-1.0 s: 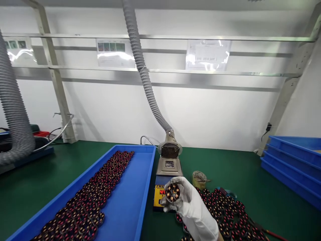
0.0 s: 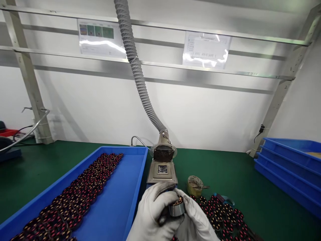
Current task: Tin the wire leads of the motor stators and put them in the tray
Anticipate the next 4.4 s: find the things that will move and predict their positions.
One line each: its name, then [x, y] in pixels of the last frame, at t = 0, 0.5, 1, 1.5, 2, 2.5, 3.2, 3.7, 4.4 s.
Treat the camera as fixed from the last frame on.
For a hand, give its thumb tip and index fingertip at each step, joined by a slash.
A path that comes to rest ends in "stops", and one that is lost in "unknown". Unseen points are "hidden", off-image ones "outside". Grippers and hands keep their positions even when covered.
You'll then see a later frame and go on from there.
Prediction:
round motor stator with copper windings: [176, 206] [180, 213] [176, 202] [172, 208] [170, 210] [176, 206] [178, 207] [177, 208] [169, 212]
left hand: [177, 211]/[177, 197] [182, 228]/[181, 201] [170, 212]/[174, 197] [157, 195]/[163, 197] [168, 204]/[170, 202] [157, 192]/[158, 194] [161, 197]/[160, 190] [161, 199]/[161, 192] [166, 196]/[168, 191]
right hand: [183, 199]/[170, 193] [183, 219]/[182, 209] [187, 206]/[182, 189] [180, 205]/[170, 194] [178, 204]/[173, 197] [183, 198]/[174, 195] [188, 199]/[175, 200] [188, 207]/[174, 198] [175, 219]/[174, 210]

